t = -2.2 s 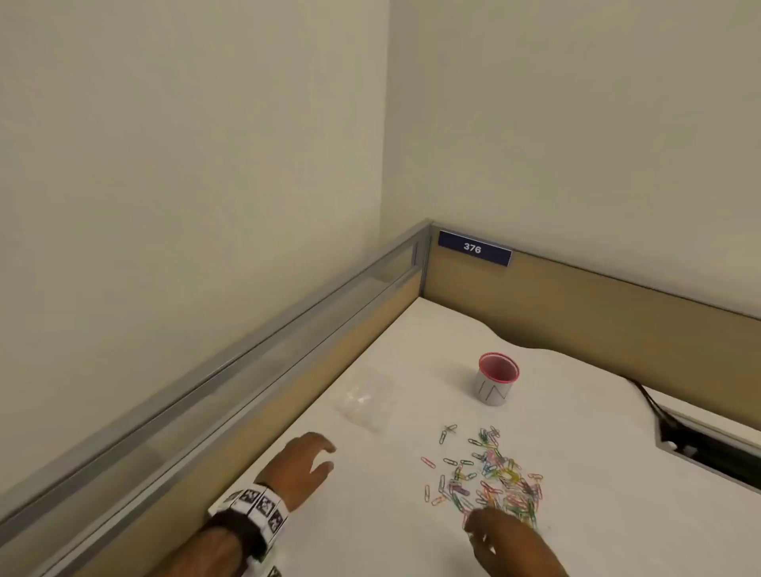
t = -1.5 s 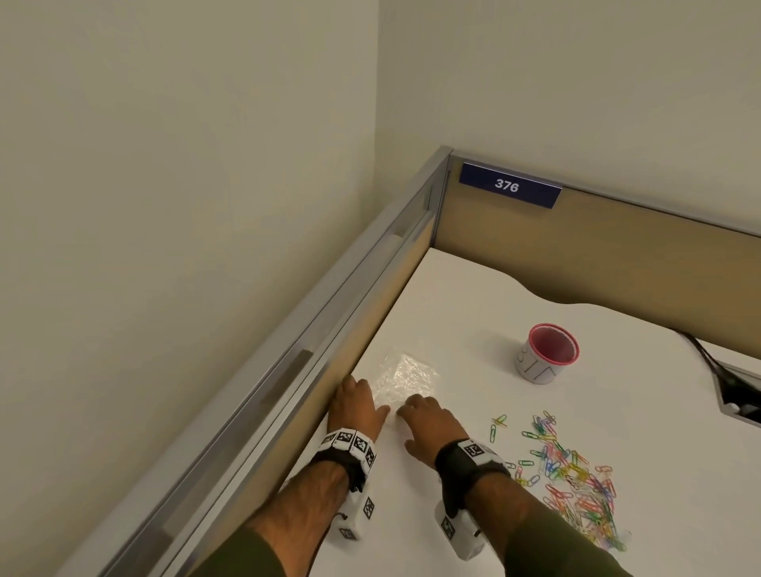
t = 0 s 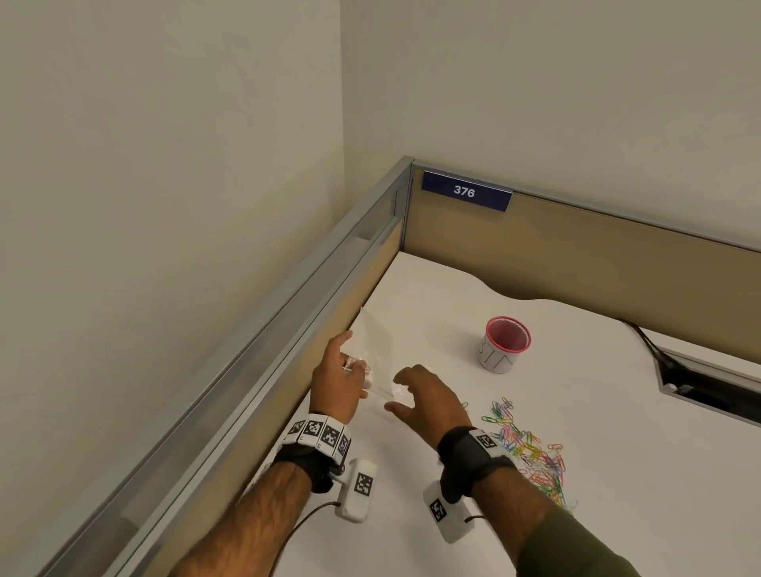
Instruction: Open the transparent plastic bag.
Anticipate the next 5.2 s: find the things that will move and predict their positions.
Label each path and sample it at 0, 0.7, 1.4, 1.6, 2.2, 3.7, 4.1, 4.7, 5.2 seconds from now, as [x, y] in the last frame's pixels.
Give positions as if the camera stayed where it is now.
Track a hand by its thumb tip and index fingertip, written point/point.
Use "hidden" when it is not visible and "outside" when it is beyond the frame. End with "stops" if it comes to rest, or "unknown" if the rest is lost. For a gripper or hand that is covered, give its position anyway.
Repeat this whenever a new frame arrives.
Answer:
transparent plastic bag: [376, 355] [452, 409] [452, 412] [450, 417] [453, 423] [455, 418] [455, 425] [449, 420] [446, 407]
left hand: [358, 361]/[350, 332] [453, 440]/[460, 445] [461, 422]/[464, 433] [455, 430]/[464, 432] [456, 430]/[463, 438] [465, 428]/[459, 440] [452, 438]/[442, 444] [471, 442]/[449, 388] [468, 438]/[456, 396]
right hand: [385, 401]/[393, 382] [467, 454]/[468, 461] [462, 441]/[477, 433] [461, 436]/[472, 431] [474, 427]/[466, 430] [464, 431]/[456, 414] [481, 415]/[474, 419] [470, 407]/[467, 410] [463, 411]/[457, 419]

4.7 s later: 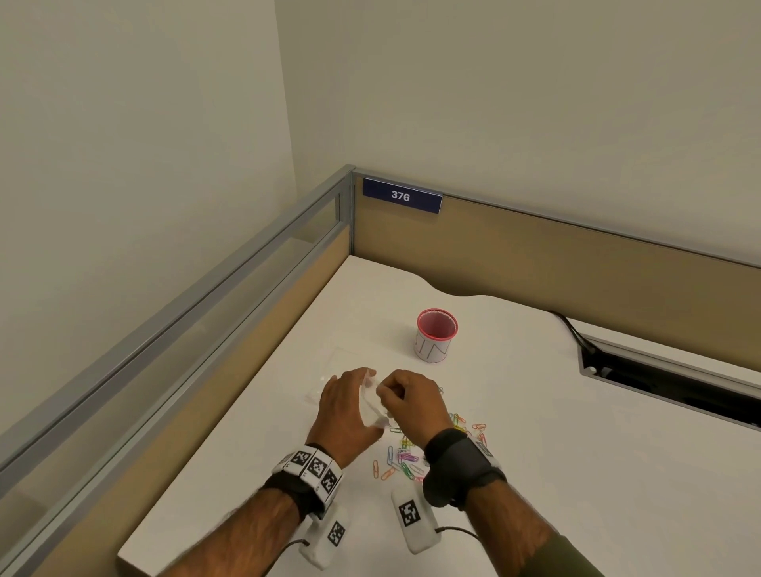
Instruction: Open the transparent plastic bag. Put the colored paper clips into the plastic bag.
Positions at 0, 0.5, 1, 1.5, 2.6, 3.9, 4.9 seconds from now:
transparent plastic bag: [373, 402] [372, 390] [373, 386] hidden [366, 374] [356, 387] [365, 394]
left hand: [388, 419]/[370, 370] [387, 417]/[378, 379] [392, 419]/[382, 373] [400, 422]/[388, 373] [372, 395]/[362, 354] [372, 409]/[360, 368] [380, 415]/[368, 371]
right hand: [381, 384]/[380, 387] [373, 386]/[370, 395] [372, 385]/[368, 401] [363, 390]/[368, 404] [448, 359]/[448, 345] [466, 432]/[468, 424] [454, 433]/[448, 434]

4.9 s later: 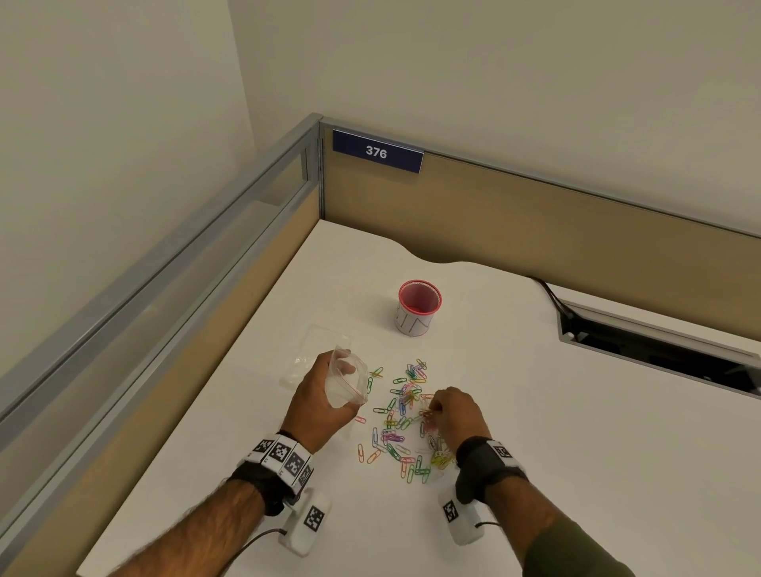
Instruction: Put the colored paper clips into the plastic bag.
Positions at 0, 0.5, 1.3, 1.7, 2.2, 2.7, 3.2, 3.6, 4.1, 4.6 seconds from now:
transparent plastic bag: [346, 381] [372, 376] [373, 371] [343, 378] [330, 379] [342, 383] [354, 380] [370, 378] [372, 377] [358, 380]
left hand: [362, 401]/[347, 356] [388, 396]/[375, 352] [388, 387]/[378, 352] [358, 390]/[345, 354] [347, 389]/[333, 353] [358, 393]/[344, 356] [370, 392]/[355, 355] [383, 393]/[371, 355] [391, 387]/[383, 359] [369, 389]/[358, 360]
right hand: [439, 409]/[432, 410] [403, 362]/[399, 360] [410, 342]/[396, 341] [462, 417]/[454, 410] [437, 480]/[457, 452] [416, 449]/[424, 413] [442, 414]/[433, 415] [433, 368]/[432, 364] [381, 357]/[372, 360] [457, 368]/[446, 365]

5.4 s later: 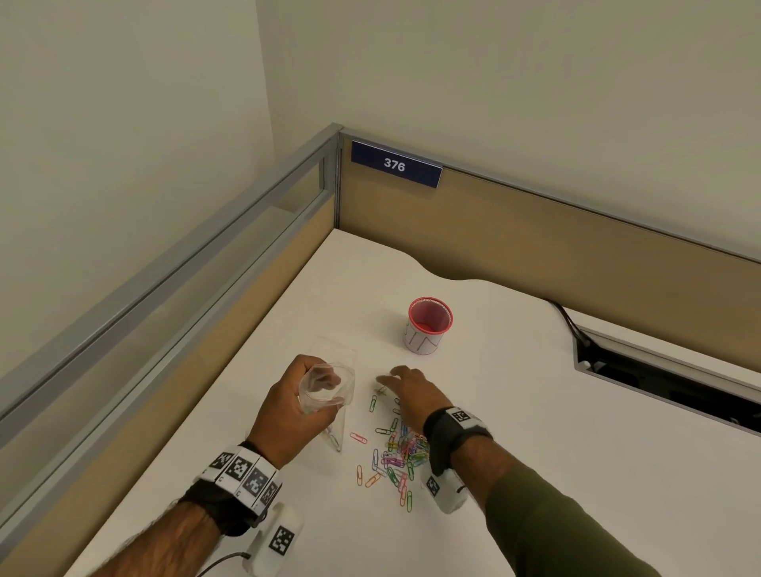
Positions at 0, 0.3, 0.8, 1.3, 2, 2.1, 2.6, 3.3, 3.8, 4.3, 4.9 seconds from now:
transparent plastic bag: [327, 395] [329, 396] [342, 403] [345, 402] [370, 395] [368, 392] [366, 394] [363, 389] [349, 389] [325, 391] [322, 394]
left hand: [339, 406]/[328, 375] [340, 406]/[329, 375] [354, 412]/[343, 382] [356, 412]/[345, 382] [382, 406]/[372, 375] [385, 404]/[374, 374] [383, 405]/[373, 376] [391, 406]/[374, 366] [374, 406]/[357, 378] [350, 404]/[335, 374] [350, 404]/[333, 378]
right hand: [411, 411]/[381, 380] [409, 430]/[391, 407] [402, 444]/[405, 410] [434, 417]/[427, 415] [390, 363]/[386, 354] [372, 375]/[368, 369] [381, 379]/[380, 367] [376, 362]/[377, 372] [449, 411]/[441, 395] [406, 413]/[391, 382] [425, 465]/[420, 423]

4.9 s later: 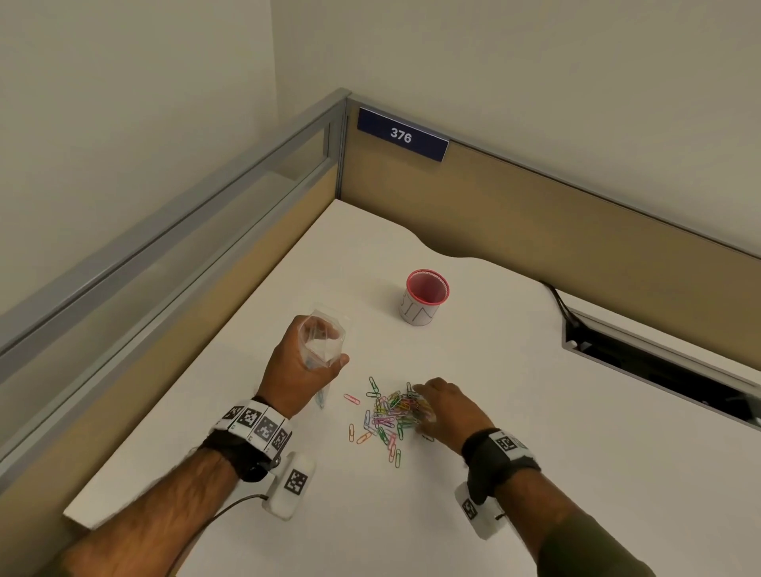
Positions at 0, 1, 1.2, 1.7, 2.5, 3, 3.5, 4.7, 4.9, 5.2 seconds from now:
transparent plastic bag: [321, 350] [352, 348] [363, 348] [366, 349] [335, 351] [346, 355] [347, 353] [359, 352] [342, 353] [333, 354]
small bunch of colored paper clips: hidden [422, 355] [404, 319] hidden hidden hidden hidden hidden hidden hidden
left hand: [348, 361]/[332, 336] [374, 363]/[360, 335] [385, 365]/[370, 335] [389, 362]/[375, 332] [355, 363]/[343, 335] [365, 369]/[352, 339] [366, 367]/[355, 338] [377, 366]/[366, 342] [360, 366]/[350, 342] [351, 365]/[341, 342]
right hand: [415, 425]/[412, 387] [428, 354]/[424, 349] [408, 325]/[404, 315] [380, 326]/[372, 323] [425, 407]/[424, 394] [420, 402]/[417, 399] [408, 401]/[403, 397] [413, 316]/[405, 314] [429, 368]/[417, 355] [406, 404]/[391, 375]

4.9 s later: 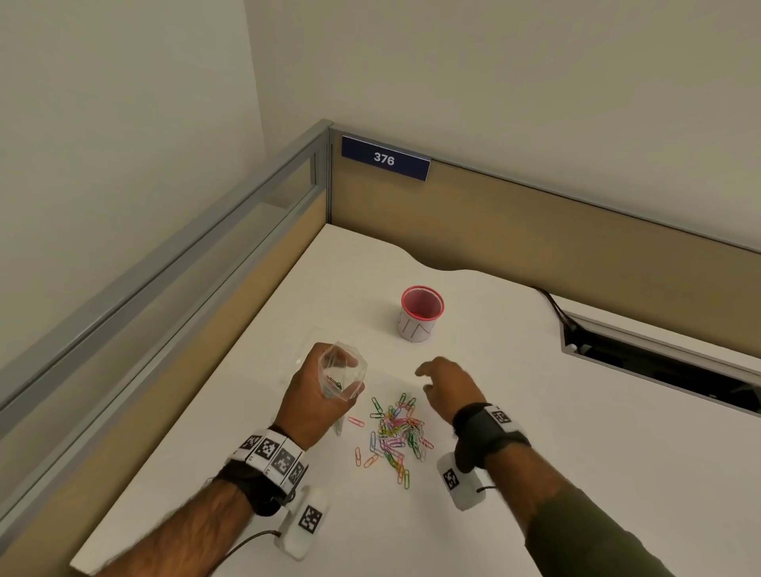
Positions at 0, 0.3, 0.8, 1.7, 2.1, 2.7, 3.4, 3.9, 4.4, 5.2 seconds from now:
transparent plastic bag: [341, 377] [333, 378] [339, 386] [348, 384] [371, 379] [349, 380] [339, 381] [339, 377] [347, 377] [352, 382]
small bunch of colored paper clips: hidden hidden hidden [432, 398] [381, 355] hidden hidden hidden hidden hidden
left hand: [360, 388]/[348, 365] [352, 388]/[340, 365] [358, 395]/[345, 371] [368, 394]/[355, 370] [390, 389]/[376, 361] [366, 389]/[353, 366] [357, 391]/[344, 367] [357, 386]/[344, 364] [364, 388]/[351, 362] [371, 394]/[356, 369]
right hand: [430, 384]/[417, 372] [411, 423]/[393, 394] [420, 457]/[420, 415] [434, 392]/[433, 392] [380, 354]/[380, 352] [426, 370]/[423, 367] [465, 435]/[459, 427] [400, 413]/[403, 397] [388, 439]/[391, 415] [422, 391]/[414, 389]

